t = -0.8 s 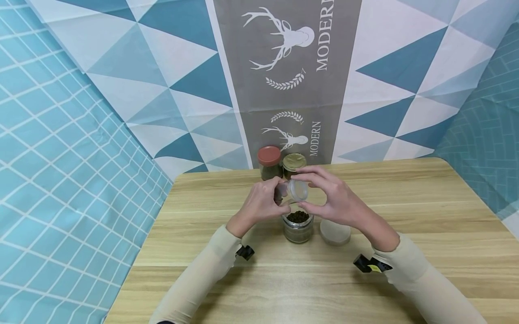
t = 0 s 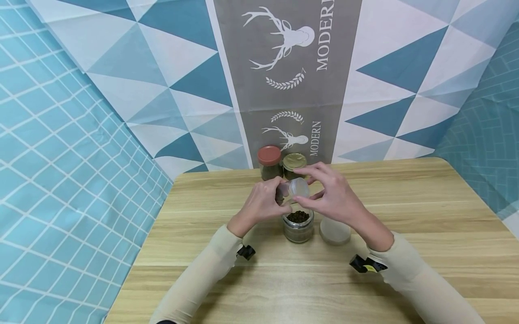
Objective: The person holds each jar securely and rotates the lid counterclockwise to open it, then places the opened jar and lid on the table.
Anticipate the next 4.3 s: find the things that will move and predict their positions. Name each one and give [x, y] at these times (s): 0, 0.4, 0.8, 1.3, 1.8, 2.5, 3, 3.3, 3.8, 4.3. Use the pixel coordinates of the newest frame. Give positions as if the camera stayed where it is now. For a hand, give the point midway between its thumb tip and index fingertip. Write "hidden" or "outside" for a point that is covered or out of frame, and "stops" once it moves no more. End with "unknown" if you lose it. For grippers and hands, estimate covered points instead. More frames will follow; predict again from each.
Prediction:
right hand: [290, 187] [289, 190] [289, 191] [290, 197] [291, 198] [296, 184] [289, 188] [289, 189] [288, 193] [288, 198]

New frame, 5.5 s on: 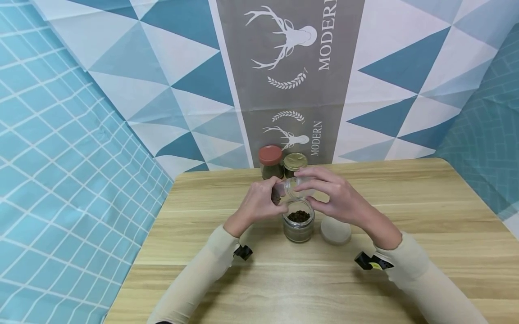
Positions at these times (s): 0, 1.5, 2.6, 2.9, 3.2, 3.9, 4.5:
small translucent plastic lid: [305, 189] [358, 183] [364, 210] [364, 215] [360, 219] stops
right hand: [299, 195] [345, 186] [353, 216] [353, 222] [352, 229] [350, 233] [350, 233]

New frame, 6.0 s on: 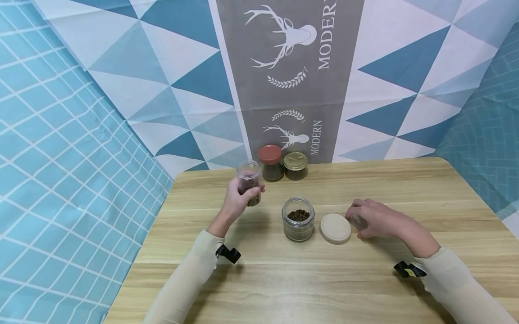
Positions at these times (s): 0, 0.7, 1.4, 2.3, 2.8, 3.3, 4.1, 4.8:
slim clear spice jar: [251, 183] [252, 182] [257, 192] [264, 209] [270, 214] stops
left hand: [254, 182] [256, 181] [262, 192] [270, 212] [274, 218] [275, 217] [274, 211] [255, 212]

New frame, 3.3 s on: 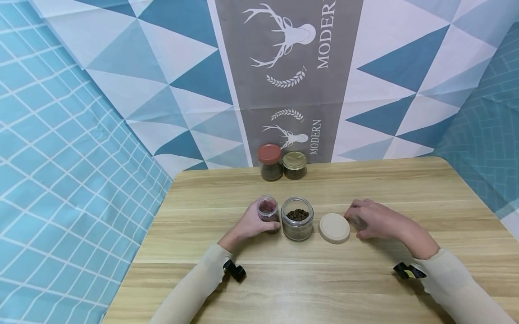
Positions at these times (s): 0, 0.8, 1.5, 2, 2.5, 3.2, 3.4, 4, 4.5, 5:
left hand: [274, 216] [273, 210] [254, 212] [247, 201] [248, 201] [248, 202] stops
right hand: [348, 233] [348, 232] [348, 233] [348, 233] [348, 232] [347, 226] [346, 217] [330, 198] [316, 184] [302, 174]

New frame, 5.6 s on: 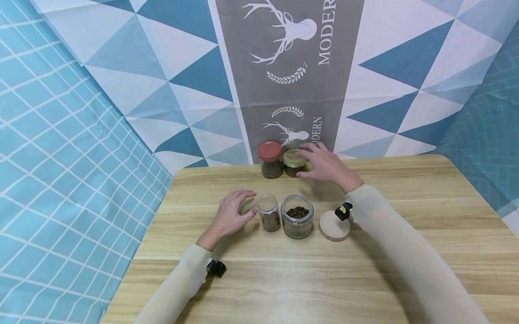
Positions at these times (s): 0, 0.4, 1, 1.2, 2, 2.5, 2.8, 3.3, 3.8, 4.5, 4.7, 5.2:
right hand: [292, 164] [286, 163] [282, 162] [281, 162] [281, 164] [281, 165] [282, 167] [282, 168] [281, 166] [283, 159] [285, 156] [287, 156]

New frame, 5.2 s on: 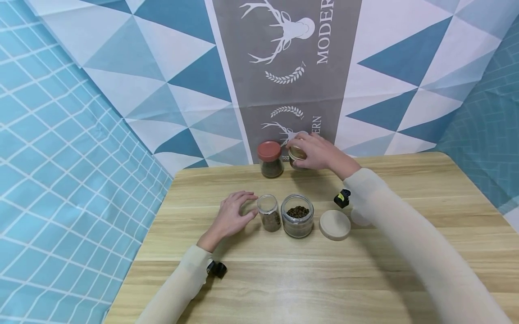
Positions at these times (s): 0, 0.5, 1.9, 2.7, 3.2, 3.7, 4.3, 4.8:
short jar with gold lid: [298, 157] [304, 162] [310, 166] [312, 168] [311, 168] [309, 172] [304, 176] [299, 179]
left hand: [253, 205] [253, 205] [253, 205] [248, 195] [256, 186] [269, 184] [284, 183] [292, 181]
right hand: [287, 155] [293, 162] [297, 168] [300, 169] [300, 169] [297, 172] [291, 177] [286, 181]

